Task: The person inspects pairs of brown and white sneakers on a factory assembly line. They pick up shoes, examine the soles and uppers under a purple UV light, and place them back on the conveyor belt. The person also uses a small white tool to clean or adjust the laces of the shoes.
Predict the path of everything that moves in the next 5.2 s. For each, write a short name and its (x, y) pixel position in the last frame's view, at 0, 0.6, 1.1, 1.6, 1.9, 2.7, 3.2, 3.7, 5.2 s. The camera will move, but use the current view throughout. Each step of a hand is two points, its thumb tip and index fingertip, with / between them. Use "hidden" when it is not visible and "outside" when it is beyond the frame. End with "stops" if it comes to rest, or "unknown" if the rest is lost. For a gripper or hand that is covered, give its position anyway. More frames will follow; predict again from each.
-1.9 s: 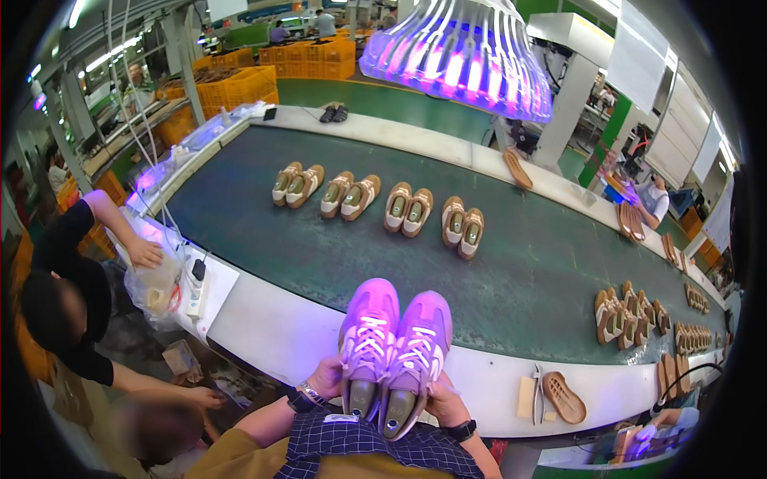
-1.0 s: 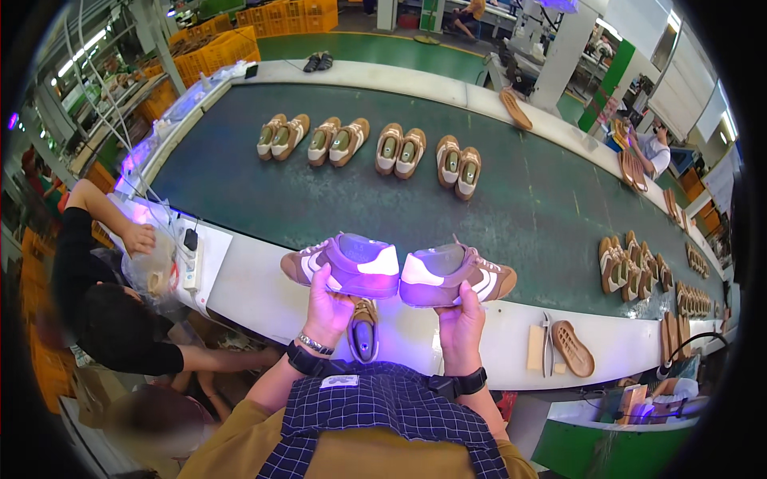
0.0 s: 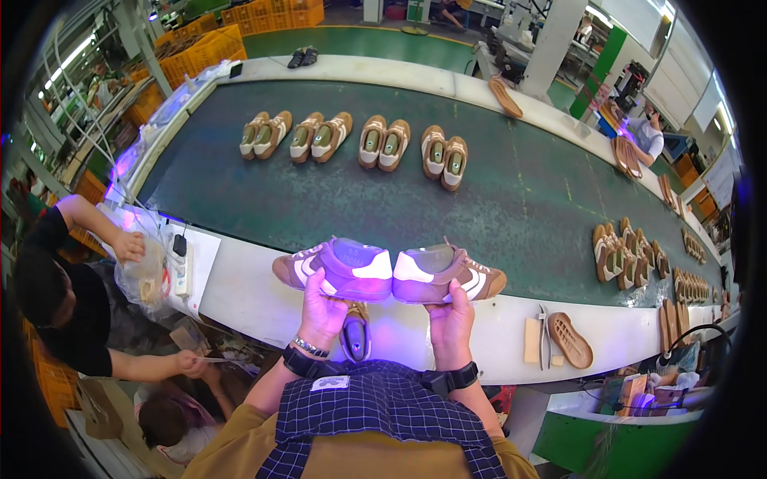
brown and white sneaker: (334, 271) (334, 271) (338, 274) (292, 297) stops
brown and white sneaker: (447, 275) (452, 276) (455, 276) (436, 308) (408, 309) (428, 312) (461, 299) (469, 298) (479, 297)
brown and white sneaker: (356, 332) (356, 332) (356, 332) (356, 332) (356, 315) (371, 320) (379, 311) (367, 298) (370, 290)
left hand: (320, 267)/(334, 257) (324, 268)/(337, 258) (325, 268)/(338, 259) (289, 302)/(291, 295) (344, 316)/(350, 316) (349, 319)/(367, 289) (352, 298)/(370, 278) (348, 291)/(353, 273) (358, 289)/(361, 271)
right hand: (455, 281)/(450, 270) (459, 283)/(456, 270) (462, 283)/(459, 269) (451, 316)/(437, 300) (423, 313)/(409, 306) (451, 339)/(423, 313) (482, 314)/(458, 291) (480, 309)/(471, 294) (482, 307)/(481, 293)

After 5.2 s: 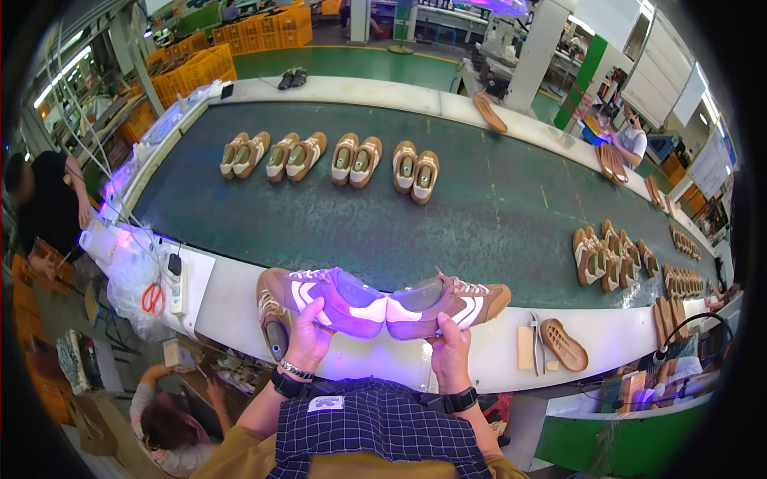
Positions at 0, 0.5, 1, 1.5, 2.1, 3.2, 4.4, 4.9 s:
brown and white sneaker: (446, 308) (426, 314) (480, 213) (477, 181) stops
brown and white sneaker: (328, 302) (387, 310) (450, 207) (455, 175) stops
brown and white sneaker: (584, 257) (584, 257) (584, 257) (584, 257) (579, 252) (401, 303) (354, 319) (335, 328)
brown and white sneaker: hidden (595, 249) (595, 249) (595, 249) (595, 249) (589, 255) (420, 302) (390, 318)
left hand: (320, 301)/(324, 285) (371, 300)/(391, 301) (440, 193)/(452, 197) (454, 193)/(449, 190) (416, 248)/(420, 259) (397, 302)/(398, 309) (322, 322)/(350, 316) (313, 332)/(342, 319)
right hand: (444, 316)/(445, 303) (442, 316)/(428, 309) (494, 211)/(480, 204) (466, 194)/(476, 194) (576, 263)/(588, 269) (588, 266)/(603, 260) (462, 331)/(418, 298) (409, 361)/(401, 314)

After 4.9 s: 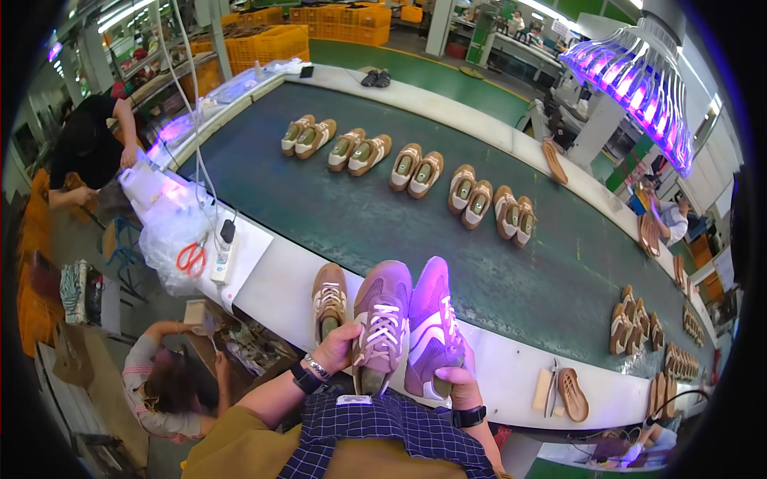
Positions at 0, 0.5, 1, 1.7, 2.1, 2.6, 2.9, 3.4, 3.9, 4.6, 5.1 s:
brown and white sneaker: (380, 326) (398, 334) (420, 338) (441, 337) (447, 335) (442, 327) (437, 322) (439, 332) stops
brown and white sneaker: (434, 328) (448, 341) (459, 343) (476, 344) stops
small thin white tool: hidden hidden (467, 370) (439, 384) (437, 383) (446, 347) (441, 338) (440, 357) hidden hidden hidden
left hand: (358, 324)/(385, 319) (379, 327)/(403, 323) (402, 330)/(419, 327) (418, 321)/(435, 321) (428, 316)/(442, 315) (430, 316)/(435, 308) (428, 314)/(431, 305) (430, 328)/(435, 312) (441, 320)/(437, 304) (437, 322)/(430, 305) (418, 314)/(428, 310)
right hand: (443, 372)/(442, 327) (445, 380)/(460, 342) (454, 356)/(481, 340) (419, 375)/(461, 335) (419, 371)/(465, 332) (433, 328)/(452, 316) (432, 317)/(442, 310) (431, 332)/(449, 321) (430, 323)/(450, 321) (426, 324)/(449, 323) (468, 323)/(453, 320)

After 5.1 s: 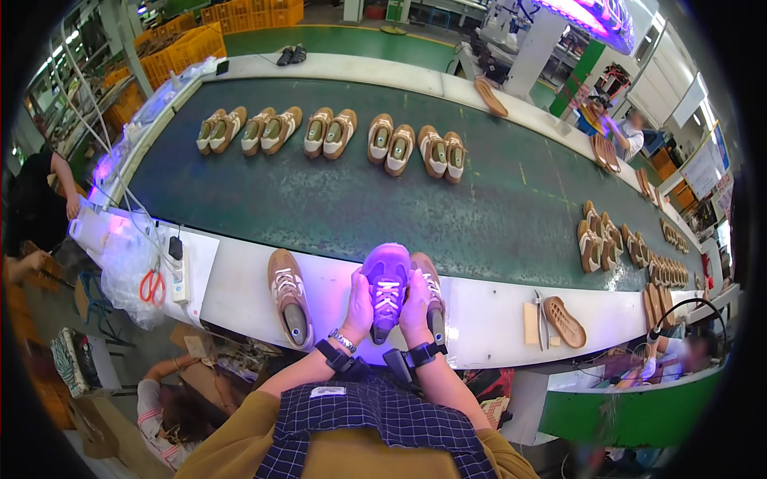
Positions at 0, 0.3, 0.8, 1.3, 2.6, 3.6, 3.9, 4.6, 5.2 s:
brown and white sneaker: (386, 290) (386, 286) (369, 294) (371, 300) (407, 294) (384, 263) (387, 263) (392, 264) (394, 264)
brown and white sneaker: (429, 299) (429, 299) (430, 302) (438, 297) (451, 304) (483, 278) stops
left hand: (360, 276)/(373, 269) (362, 274)/(371, 266) (364, 295)/(367, 282) (356, 292)/(366, 290) (387, 300)/(398, 279) (371, 261)/(377, 250) unknown
right hand: (415, 273)/(400, 274) (410, 270)/(400, 271) (426, 297)/(445, 277) (449, 319)/(444, 297) (468, 311)/(435, 293) (503, 280)/(488, 270) stops

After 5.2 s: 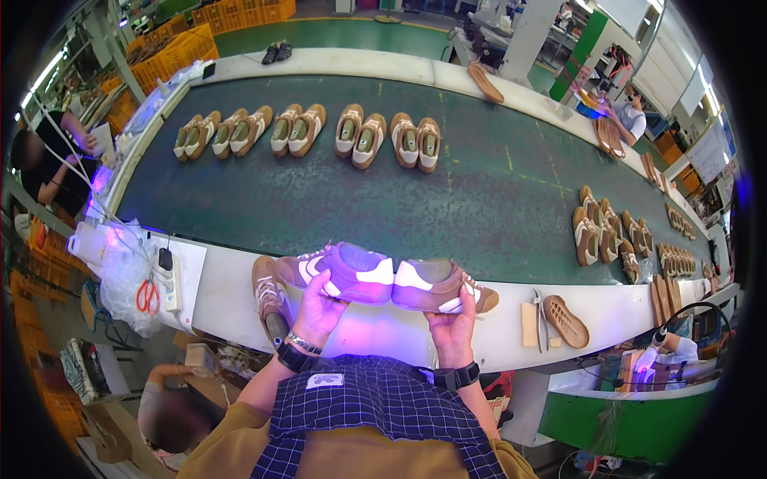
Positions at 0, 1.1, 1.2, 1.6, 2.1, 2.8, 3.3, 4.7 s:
brown and white sneaker: (338, 273) (316, 302) (313, 302) (322, 305) (313, 304) (322, 302) (345, 287) (345, 287)
brown and white sneaker: (442, 287) (428, 311) (430, 315) (483, 326) (490, 315) (516, 314) stops
brown and white sneaker: (585, 237) (585, 237) (585, 237) (585, 237) (585, 237) (585, 237) (575, 238) (426, 276)
left hand: (327, 273)/(337, 260) (297, 296)/(314, 292) (294, 299)/(310, 294) (302, 311)/(298, 298) (290, 303)/(293, 297) (311, 320)/(301, 289) (399, 274)/(388, 256) (421, 282)/(412, 274)
right hand: (465, 288)/(453, 277) (445, 292)/(425, 287) (448, 296)/(428, 293) (493, 319)/(481, 316) (502, 327)/(495, 329) (583, 256)/(586, 259) (568, 247)/(576, 251) (577, 228)/(586, 232)

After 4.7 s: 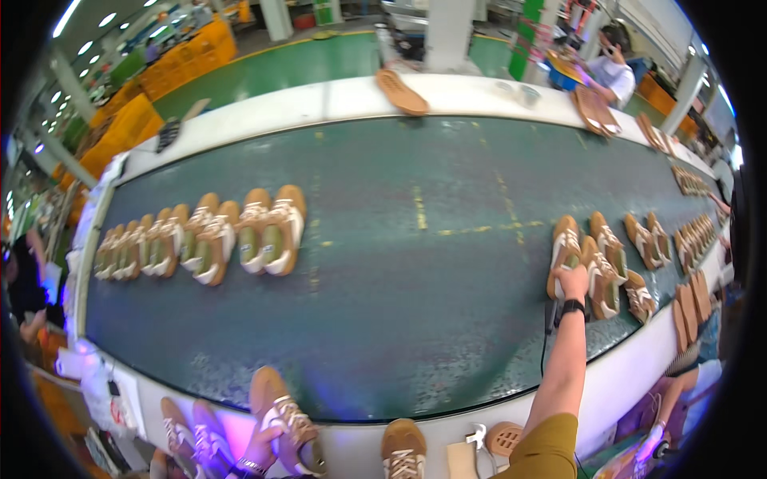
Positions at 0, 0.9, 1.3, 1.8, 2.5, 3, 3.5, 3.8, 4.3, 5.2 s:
brown and white sneaker: (285, 422) (213, 461) (209, 469) (199, 475) (226, 474) (213, 454) (219, 463) (213, 463) (217, 463) (211, 471)
brown and white sneaker: (564, 255) outside outside outside outside outside outside stops
flat beige rubber cleaning block: (461, 460) (461, 460) (461, 460) (461, 460) (461, 460) (461, 460) (461, 460) (461, 460) (452, 463) outside
left hand: (279, 428)/(283, 408) (184, 462)/(227, 446) (189, 471)/(217, 458) outside/(208, 460) (200, 466)/(221, 451) (198, 466)/(199, 436) (215, 472)/(196, 439) (214, 471)/(188, 437) (215, 473)/(192, 439) (208, 467)/(198, 450)
right hand: (555, 273)/(571, 272) outside/(301, 467) outside/(265, 478) outside outside/(303, 471) (323, 478)/(339, 463) (475, 434)/(500, 424) (489, 433)/(506, 420) (460, 436)/(470, 432) (260, 464)/(271, 466)

